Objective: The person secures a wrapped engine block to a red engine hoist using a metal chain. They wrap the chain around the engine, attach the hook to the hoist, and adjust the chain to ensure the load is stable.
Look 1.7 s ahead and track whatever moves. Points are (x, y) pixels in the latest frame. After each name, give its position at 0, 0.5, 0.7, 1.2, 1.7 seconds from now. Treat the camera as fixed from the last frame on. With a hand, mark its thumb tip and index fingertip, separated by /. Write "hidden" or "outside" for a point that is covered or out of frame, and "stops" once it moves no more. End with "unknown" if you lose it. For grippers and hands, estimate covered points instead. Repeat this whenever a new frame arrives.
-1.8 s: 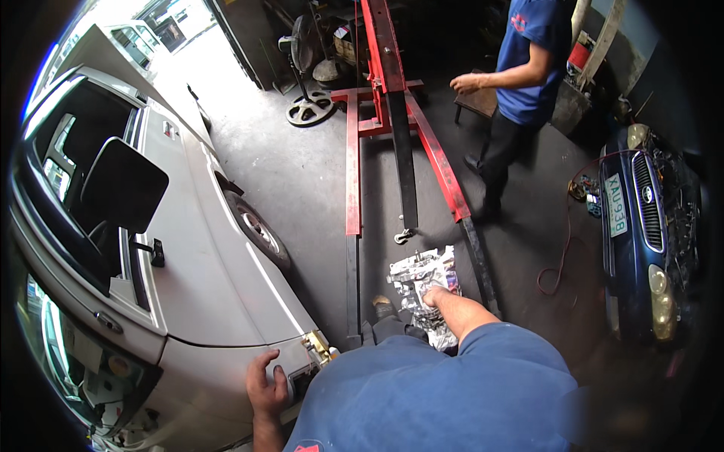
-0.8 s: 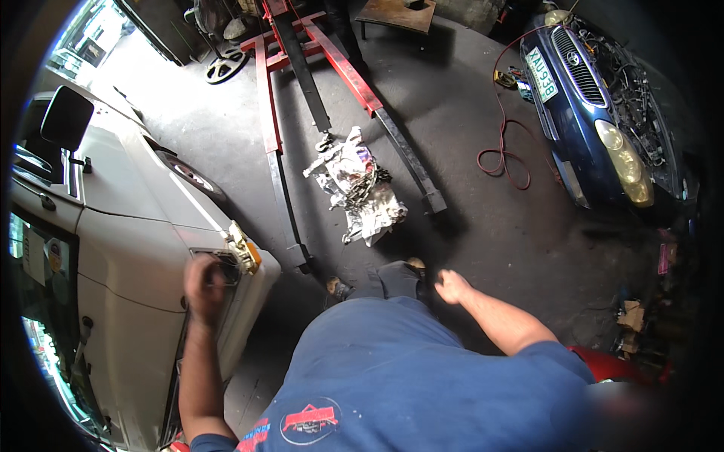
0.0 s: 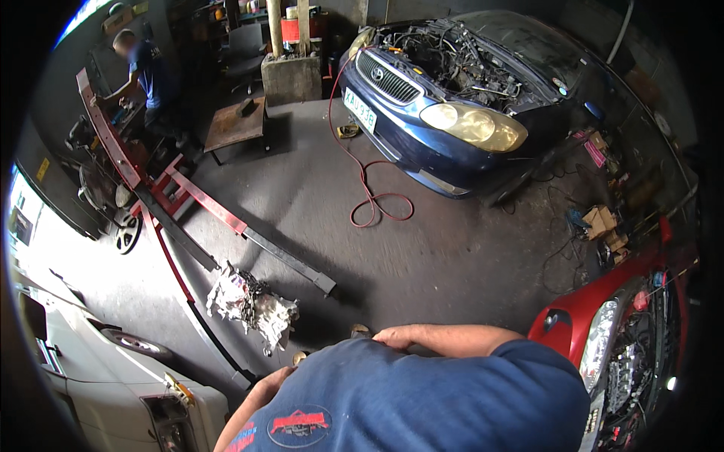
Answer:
left hand: (301, 380)/(304, 376) (297, 372)/(297, 367) (291, 376)/(295, 378) (294, 388)/(293, 387) (298, 404)/(302, 406)
right hand: (380, 350)/(372, 354) (351, 353)/(350, 355) (349, 352)/(348, 356) (365, 355)/(363, 354) (367, 327)/(367, 319)

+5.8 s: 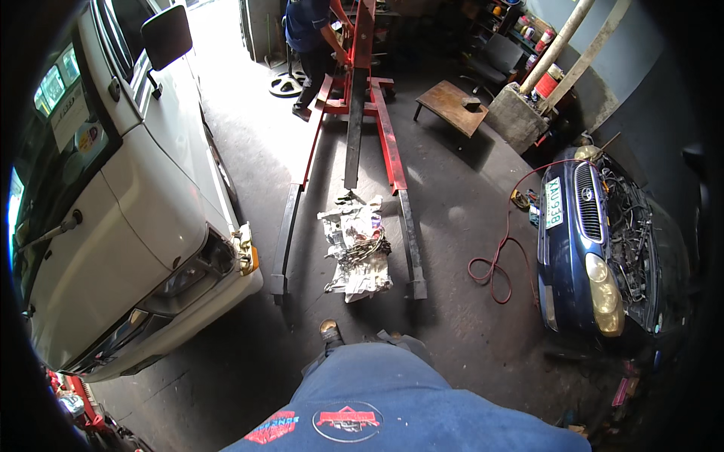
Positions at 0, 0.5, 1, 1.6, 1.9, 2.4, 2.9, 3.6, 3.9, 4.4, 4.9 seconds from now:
left hand: (297, 392)/(295, 391) (295, 396)/(293, 395) (325, 374)/(326, 362) (331, 350)/(336, 342) (345, 348)/(347, 338) (355, 355)/(355, 345) (368, 371)/(373, 357) (390, 403)/(388, 392) (394, 417)/(392, 405) outside/(350, 444) (274, 408)/(276, 411)

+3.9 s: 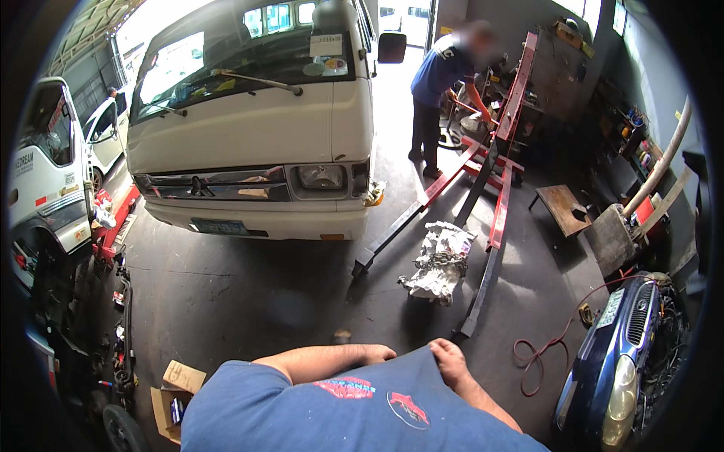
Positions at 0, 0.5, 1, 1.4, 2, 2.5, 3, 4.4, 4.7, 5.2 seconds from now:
left hand: (393, 372)/(397, 367) (333, 361)/(340, 363) (308, 300)/(305, 306) (365, 351)/(354, 353) (388, 341)/(379, 338) (317, 318)/(307, 318) (368, 259)/(358, 260) (390, 276)/(382, 284) (385, 287)/(374, 292) (373, 316)/(364, 320)
right hand: (431, 344)/(428, 348) (411, 307)/(409, 309) (384, 411)/(386, 420) (387, 433)/(377, 441) outside (435, 413)/(429, 418) (434, 342)/(431, 351) (484, 326)/(483, 332) (488, 358)/(487, 365) (475, 373)/(472, 380)

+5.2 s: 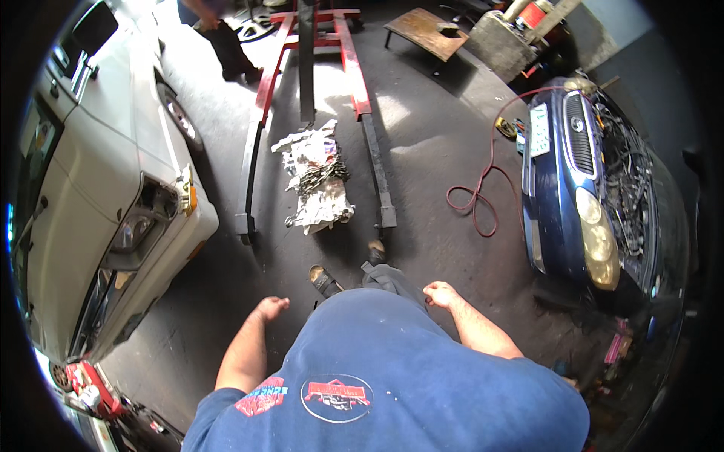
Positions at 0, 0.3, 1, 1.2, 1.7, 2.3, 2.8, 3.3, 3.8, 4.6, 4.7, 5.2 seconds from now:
metal hoist hook on a short chain: (308, 128) (308, 128) (308, 128) (308, 128) (308, 128) (308, 128) (308, 128) (317, 136) (325, 114) (350, 105) (350, 99) (352, 105)
left hand: (288, 301)/(285, 307) (295, 313)/(294, 315) (379, 269)/(375, 261) (352, 291)/(346, 288) (346, 229)/(342, 230) (326, 176)/(316, 180) (327, 153)/(295, 170) (336, 153)/(304, 167) (338, 146)/(304, 164) (301, 152)/(291, 170) (301, 153)/(291, 169) (300, 147)/(293, 163)
right hand: (423, 289)/(425, 294) (430, 304)/(435, 306) (491, 313)/(491, 318) (488, 294)/(488, 293) (484, 255)/(486, 255) (460, 173)/(464, 173) (347, 131)/(346, 128) (313, 141)/(306, 136) (330, 122)/(329, 121) (344, 111)/(346, 111) (345, 106)/(347, 105) (350, 110)/(352, 109)

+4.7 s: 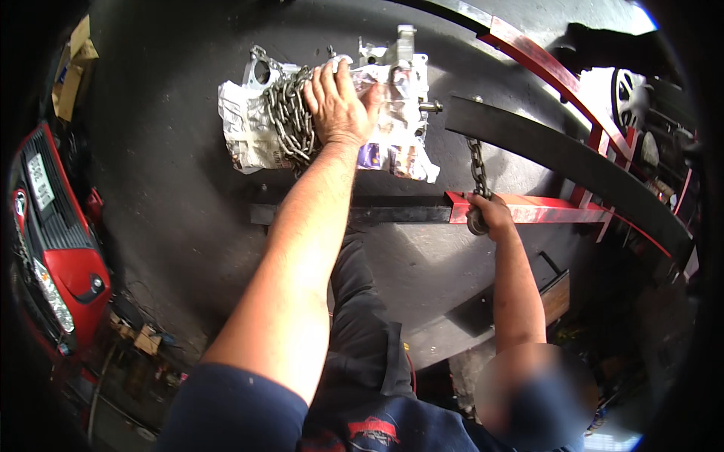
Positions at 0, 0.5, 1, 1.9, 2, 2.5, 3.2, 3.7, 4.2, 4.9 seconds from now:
metal hoist hook on a short chain: (478, 216) (471, 222) (458, 227) (447, 214) (447, 217) (457, 220) (460, 224) (458, 227) (454, 230) (462, 230)
right hand: (471, 197)/(471, 200) (459, 203)/(460, 206) (454, 204)/(460, 197) (438, 215)/(446, 216) (437, 217)/(444, 218) (450, 221)/(451, 222) (452, 225)/(453, 229) (450, 228)/(451, 233) (446, 231)/(447, 236) (452, 233)/(453, 239)

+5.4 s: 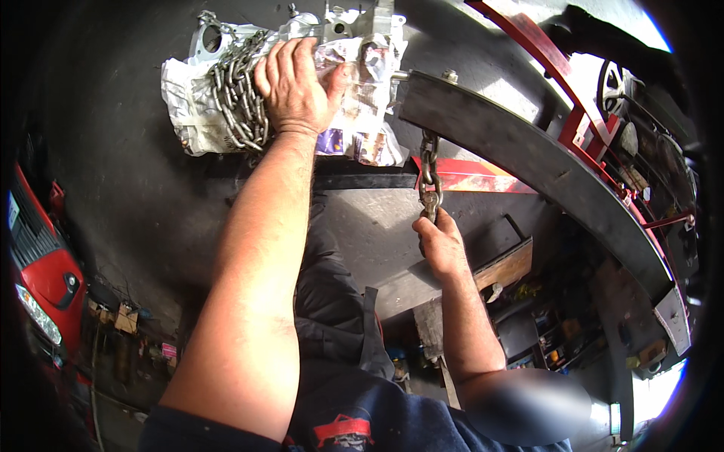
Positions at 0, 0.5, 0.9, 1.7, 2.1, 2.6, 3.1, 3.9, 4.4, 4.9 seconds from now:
metal hoist hook on a short chain: (430, 215) (435, 214) (436, 217) (437, 228) (436, 233) (434, 237) (428, 241) (424, 250) (425, 252) (418, 259)
right hand: (418, 223)/(420, 226) (422, 227)/(424, 225) (425, 230)/(424, 229) (426, 241)/(426, 240) (422, 246)/(426, 246) (421, 251)/(419, 249) (414, 256)/(413, 252) (409, 268)/(410, 263) (407, 274)/(410, 268) (399, 278)/(404, 273)

